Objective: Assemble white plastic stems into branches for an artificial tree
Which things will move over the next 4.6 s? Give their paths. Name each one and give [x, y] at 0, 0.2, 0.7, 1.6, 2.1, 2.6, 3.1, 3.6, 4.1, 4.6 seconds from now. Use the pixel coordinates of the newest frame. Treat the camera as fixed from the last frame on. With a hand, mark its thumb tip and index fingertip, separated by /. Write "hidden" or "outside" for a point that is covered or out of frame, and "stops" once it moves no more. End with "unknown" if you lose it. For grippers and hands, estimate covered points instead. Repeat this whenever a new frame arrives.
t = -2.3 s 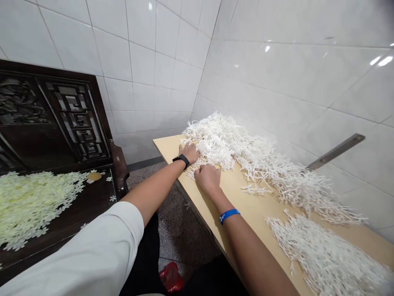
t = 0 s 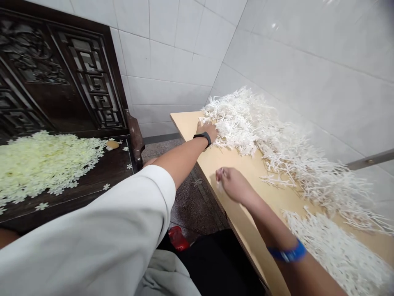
small bunch of white plastic stems: [220, 177] [241, 192] [255, 184] [250, 177] [249, 183] [242, 180] [237, 173] [243, 183] [237, 174] [241, 179]
right hand: [220, 171]/[219, 182] [236, 185]/[233, 189] [254, 188]/[254, 168] [263, 182]/[286, 168] [257, 185]/[251, 183] [246, 189]/[245, 194] [248, 187]/[246, 190] [247, 187]/[243, 189] [244, 196]/[249, 202] [249, 186]/[246, 182]

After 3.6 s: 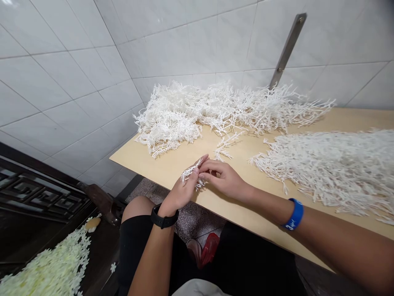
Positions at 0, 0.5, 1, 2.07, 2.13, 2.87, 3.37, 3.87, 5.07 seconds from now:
small bunch of white plastic stems: [193, 175] [184, 171] [190, 173] [189, 172] [188, 172] [190, 173] [186, 171] stops
left hand: [199, 169]/[207, 157] [189, 162]/[199, 162] [196, 166]/[205, 157] [194, 165]/[203, 153] [195, 166]/[204, 153] [193, 165]/[205, 161] [187, 163]/[201, 154] [191, 163]/[202, 162] [195, 166]/[206, 157]
right hand: [199, 175]/[198, 179] [206, 182]/[210, 185] [203, 172]/[199, 170] [202, 170]/[199, 172] [199, 173]/[197, 175] [202, 178]/[209, 187] [203, 170]/[198, 172] [200, 181]/[206, 187] [197, 179]/[195, 180]

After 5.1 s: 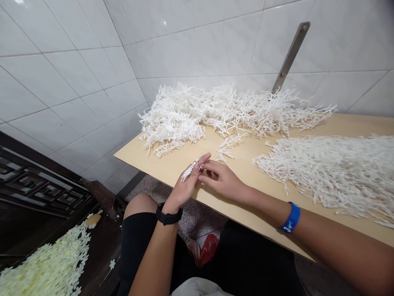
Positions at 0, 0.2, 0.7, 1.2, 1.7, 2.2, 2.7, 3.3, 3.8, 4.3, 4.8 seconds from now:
small bunch of white plastic stems: [191, 170] [191, 170] [181, 168] [201, 176] [208, 170] [197, 170] [197, 170] [191, 164] [196, 169] [198, 170] [191, 164]
left hand: [199, 164]/[210, 156] [199, 165]/[210, 158] [190, 160]/[197, 157] [206, 175]/[215, 158] [194, 167]/[204, 154] [199, 167]/[207, 154] [201, 167]/[209, 163] [187, 161]/[199, 152] [197, 165]/[208, 159] [198, 163]/[208, 165] [186, 159]/[198, 152]
right hand: [200, 177]/[199, 178] [201, 175]/[207, 182] [211, 166]/[209, 170] [205, 165]/[205, 171] [210, 157]/[209, 161] [203, 170]/[200, 168] [204, 173]/[202, 175] [212, 168]/[205, 167] [199, 173]/[205, 181] [202, 176]/[211, 184] [212, 167]/[203, 168]

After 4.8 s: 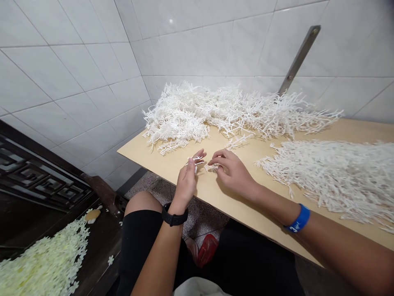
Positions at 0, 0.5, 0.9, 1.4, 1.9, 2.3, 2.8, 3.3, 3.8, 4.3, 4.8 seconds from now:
small bunch of white plastic stems: [196, 163] [205, 171] [197, 163] [204, 171] [198, 163] [206, 167] [188, 164] [188, 163] [208, 171] [220, 163] [216, 171]
white plastic branched sprig: [237, 142] [237, 142] [237, 142] [237, 142] [237, 142] [237, 142] [237, 142] [237, 142] [237, 142] [237, 142] [229, 154]
left hand: [192, 157]/[204, 151] [203, 163]/[214, 161] [191, 158]/[205, 151] [204, 164]/[216, 160] [193, 158]/[205, 151] [200, 163]/[210, 150] [186, 158]/[201, 166] [194, 159]/[198, 154] [209, 170]/[216, 167] [209, 168]/[209, 159] [219, 177]/[221, 167]
right hand: [217, 167]/[208, 168] [204, 175]/[207, 182] [212, 172]/[205, 172] [204, 173]/[206, 183] [209, 173]/[202, 173] [200, 179]/[200, 180] [203, 189]/[206, 195] [229, 150]/[224, 154] [211, 169]/[205, 170] [254, 120]/[248, 118] [235, 157]/[231, 157]

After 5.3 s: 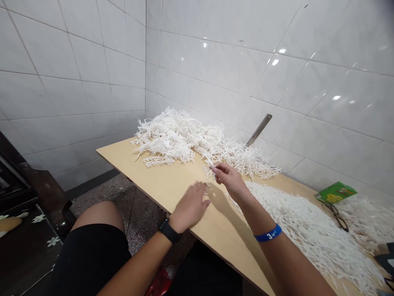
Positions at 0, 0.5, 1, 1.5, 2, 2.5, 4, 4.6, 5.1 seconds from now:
small bunch of white plastic stems: [205, 189] [190, 183] [183, 187] [185, 188] [177, 186] [183, 189] [173, 186] [180, 188] [179, 187]
left hand: [210, 201]/[206, 184] [181, 182]/[192, 176] [188, 183]/[194, 181] [190, 186]/[199, 182] [179, 175]/[189, 175] [189, 184]/[197, 180] [177, 176]/[190, 179] [184, 180]/[195, 182] [182, 179]/[195, 178]
right hand: [211, 169]/[212, 173] [194, 184]/[191, 183] [191, 191]/[187, 193] [190, 193]/[188, 198] [190, 196]/[189, 201] [190, 188]/[190, 196] [190, 200]/[194, 208] [187, 194]/[192, 205] [188, 192]/[186, 197]

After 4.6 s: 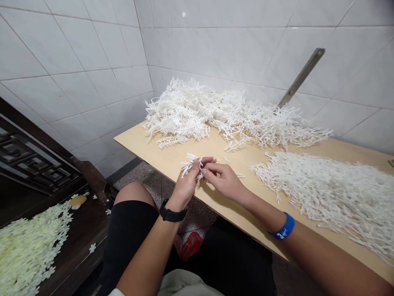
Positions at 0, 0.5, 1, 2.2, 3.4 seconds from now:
small bunch of white plastic stems: [193, 166] [192, 166] [184, 162] [212, 169] [194, 168]
left hand: [196, 158]/[210, 158] [194, 157]/[210, 154] [184, 153]/[199, 151] [214, 171]/[213, 179] [197, 159]/[212, 159]
right hand: [202, 172]/[208, 183] [203, 170]/[201, 176] [205, 176]/[206, 183] [206, 160]/[211, 164] [202, 173]/[211, 184]

